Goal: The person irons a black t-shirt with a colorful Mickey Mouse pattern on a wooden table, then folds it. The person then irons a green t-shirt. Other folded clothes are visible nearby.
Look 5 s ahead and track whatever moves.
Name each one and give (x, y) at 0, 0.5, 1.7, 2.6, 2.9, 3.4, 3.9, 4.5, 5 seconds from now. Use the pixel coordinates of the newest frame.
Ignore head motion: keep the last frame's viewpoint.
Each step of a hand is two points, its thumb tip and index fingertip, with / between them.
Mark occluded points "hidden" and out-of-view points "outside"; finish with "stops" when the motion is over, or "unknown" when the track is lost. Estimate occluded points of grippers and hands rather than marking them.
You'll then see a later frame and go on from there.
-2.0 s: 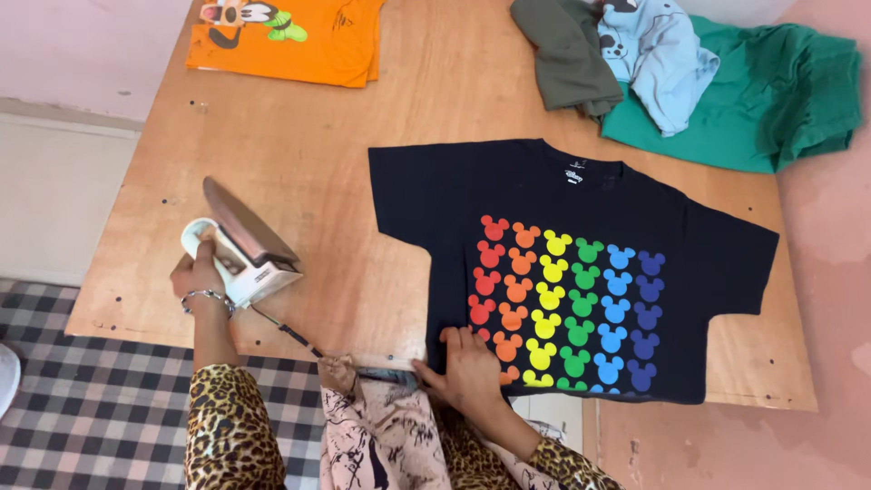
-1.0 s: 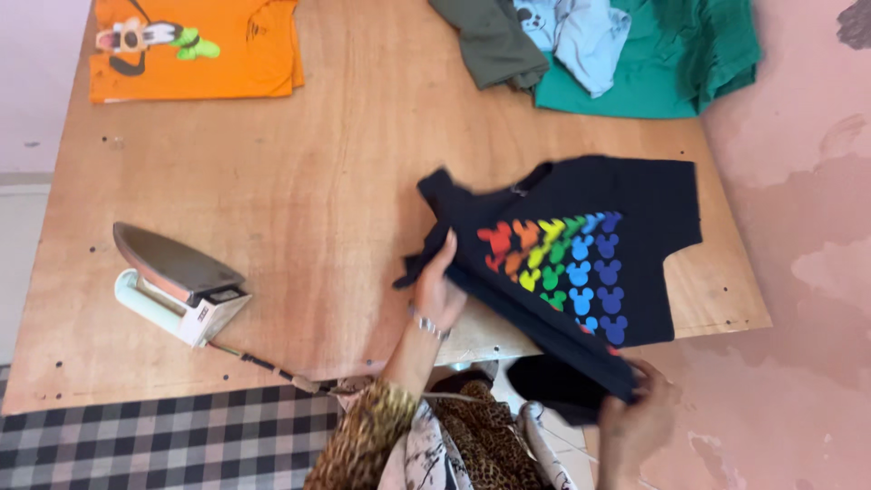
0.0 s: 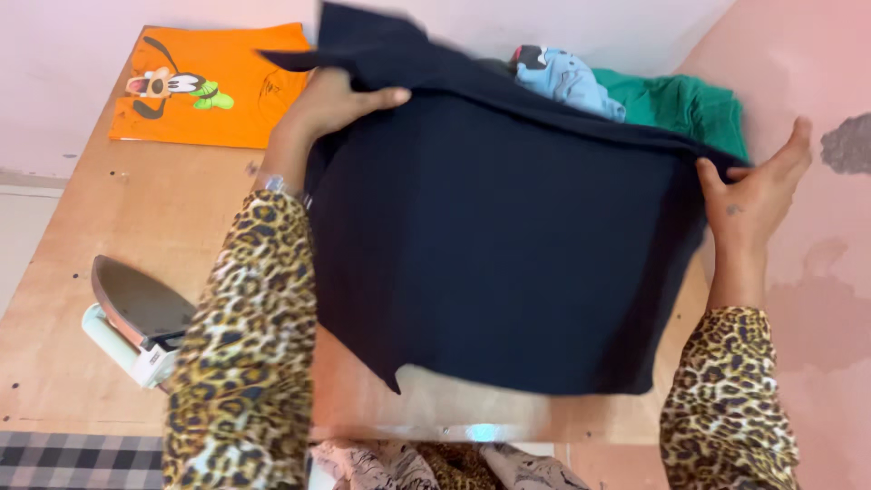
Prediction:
black Mickey Mouse t-shirt: (504, 231) (487, 221) (474, 218) (473, 209) (473, 216) (477, 226) (462, 268) (460, 260) (455, 261)
left hand: (394, 97)/(369, 82) (366, 320)/(306, 318) (308, 249)/(272, 243) (294, 264)/(294, 262) (302, 277)/(292, 258) (299, 286)/(289, 269) (255, 333)/(244, 318) (403, 326)/(403, 322) (411, 337)/(412, 327)
right hand: (704, 165)/(800, 128) (623, 307)/(669, 310) (664, 299)/(667, 289) (669, 293)/(671, 294) (670, 321)/(666, 322) (664, 328)/(666, 318) (665, 411)/(663, 396) (650, 359)/(662, 339) (649, 361)/(657, 343)

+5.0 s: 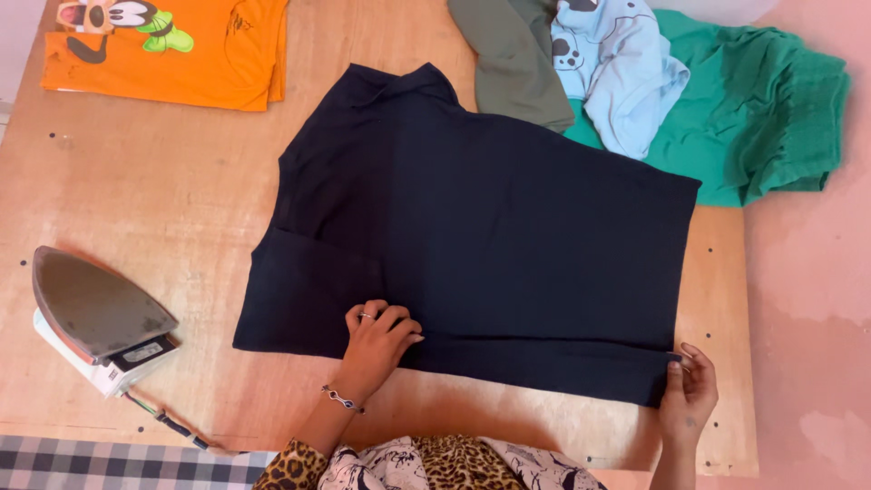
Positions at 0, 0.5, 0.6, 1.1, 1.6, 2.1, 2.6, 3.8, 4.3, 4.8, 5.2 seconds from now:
black Mickey Mouse t-shirt: (470, 245) (469, 247) (465, 245) (466, 240) (473, 241) (460, 239) (464, 241) (461, 249) (471, 255) (465, 236) (459, 266)
left hand: (417, 334)/(418, 323) (385, 319)/(382, 305) (362, 322)/(357, 308) (265, 315)/(243, 299) (273, 317)/(251, 291) (256, 305)/(256, 306) (245, 295)/(247, 295) (239, 309)/(240, 306) (331, 146)/(320, 126) (380, 69)/(375, 63) (317, 196)/(325, 174)
right hand: (675, 363)/(687, 344) (676, 360)/(693, 350) (644, 342)/(655, 331) (346, 249)/(351, 224) (347, 217)/(348, 208) (458, 284)/(465, 269) (632, 363)/(647, 353) (666, 402)/(663, 403) (648, 248)/(657, 237) (631, 178)/(636, 160) (637, 260)/(642, 246)

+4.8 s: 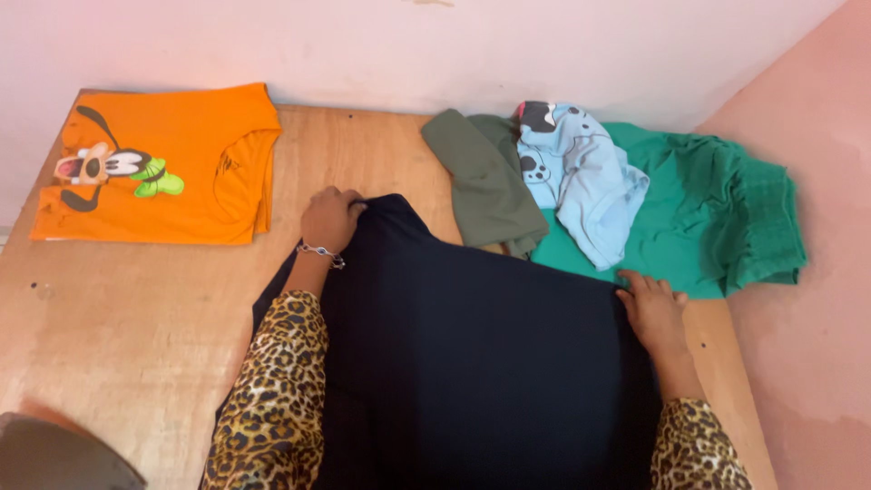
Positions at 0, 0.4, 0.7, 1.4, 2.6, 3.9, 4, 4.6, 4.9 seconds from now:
black Mickey Mouse t-shirt: (456, 367) (452, 411) (452, 420) (463, 404) (452, 427) stops
white and steel clothes iron: (61, 460) (61, 460) (61, 460) (61, 460) (61, 460) outside outside outside outside
left hand: (362, 205)/(357, 200) (297, 344)/(305, 323) (292, 355)/(301, 335) (321, 258)/(296, 270) outside outside outside outside outside
right hand: (620, 291)/(623, 272) (641, 385)/(644, 369) (666, 381)/(659, 373) (660, 400)/(661, 391) (626, 478)/(638, 441) outside outside outside outside

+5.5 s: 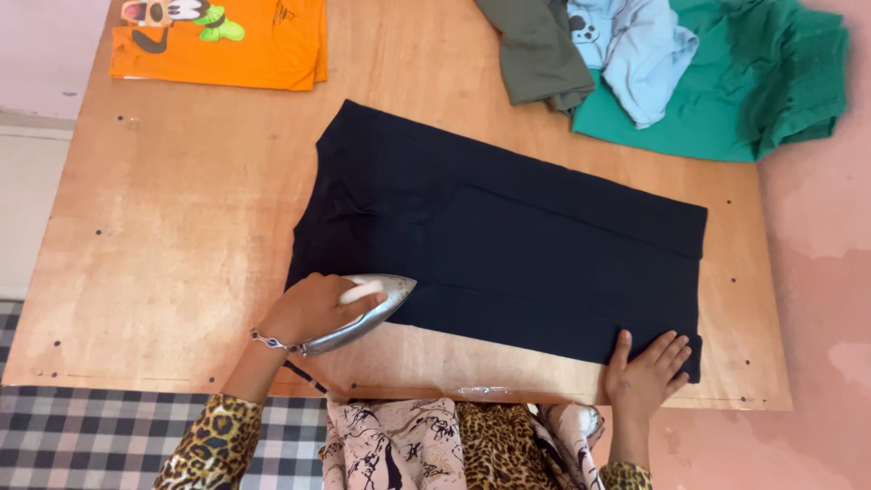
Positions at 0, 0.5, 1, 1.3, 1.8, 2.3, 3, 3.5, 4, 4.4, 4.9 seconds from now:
white and steel clothes iron: (348, 313) (511, 327) (639, 359) (586, 343) (424, 328) (363, 346) (362, 338) (361, 336) (356, 340) (376, 310) (475, 322)
left hand: (379, 300)/(365, 298) (564, 349)/(530, 341) (718, 398)/(658, 372) (657, 374)/(608, 357) (474, 330)/(445, 324) (407, 352)/(386, 334) (412, 344)/(402, 324) (411, 343)/(399, 322) (405, 349)/(396, 325) (422, 324)/(405, 310) (524, 356)/(506, 335)
right hand: (625, 333)/(677, 334) (690, 373)/(694, 348) (704, 369)/(703, 348) (660, 330)/(652, 312) (557, 294)/(541, 278) (393, 212)/(400, 201) (365, 214)/(369, 200) (332, 230)/(338, 217) (356, 213)/(354, 201) (498, 304)/(496, 298) (634, 334)/(644, 328)

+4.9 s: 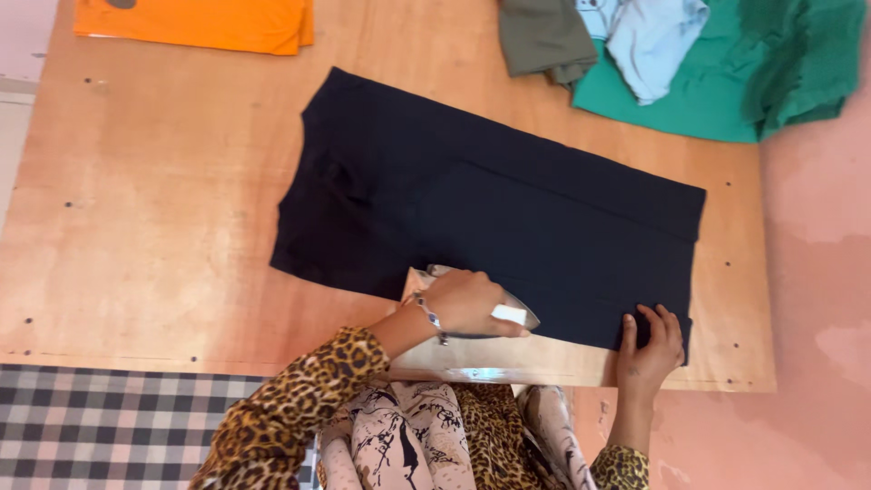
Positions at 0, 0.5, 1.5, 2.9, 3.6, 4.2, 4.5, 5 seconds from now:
white and steel clothes iron: (471, 304) (554, 321) (389, 298) (661, 233) (490, 148) (512, 152) (458, 134) (393, 116)
left hand: (520, 338)/(502, 316) (622, 354)/(575, 333) (439, 298)/(414, 300) (719, 214)/(706, 195) (510, 95)/(492, 100) (372, 101)/(358, 80) (334, 115)/(324, 84) (342, 94)/(329, 92)
right hand: (628, 315)/(639, 308) (641, 309)/(644, 298) (376, 208)/(377, 187) (743, 217)/(723, 195) (625, 188)/(668, 175) (502, 126)/(509, 125) (441, 114)/(449, 111) (366, 84)/(384, 86)

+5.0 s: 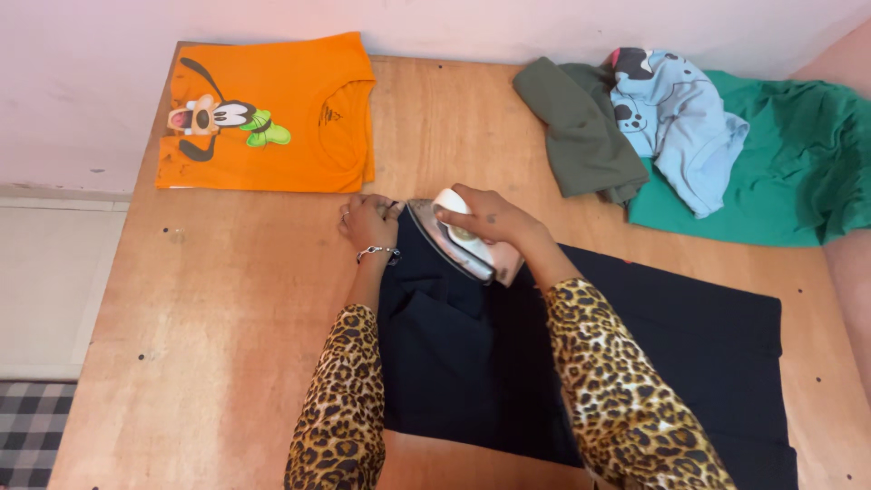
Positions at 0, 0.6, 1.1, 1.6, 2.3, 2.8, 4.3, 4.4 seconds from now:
white and steel clothes iron: (463, 241) (693, 305) (813, 405) (696, 486) (447, 428) (485, 428) (396, 416) (333, 432)
left hand: (401, 208)/(388, 206) (398, 205)/(370, 192) (636, 405)/(625, 369) (384, 393)/(355, 377) (335, 393)/(332, 382) (340, 393)/(333, 394) (404, 449)/(370, 413) (349, 434)/(327, 406)
right hand: (437, 215)/(451, 211) (685, 278)/(690, 268) (813, 374)/(804, 369) (678, 480)/(674, 462) (424, 441)/(428, 400) (466, 434)/(471, 396) (396, 437)/(391, 392) (348, 470)/(342, 414)

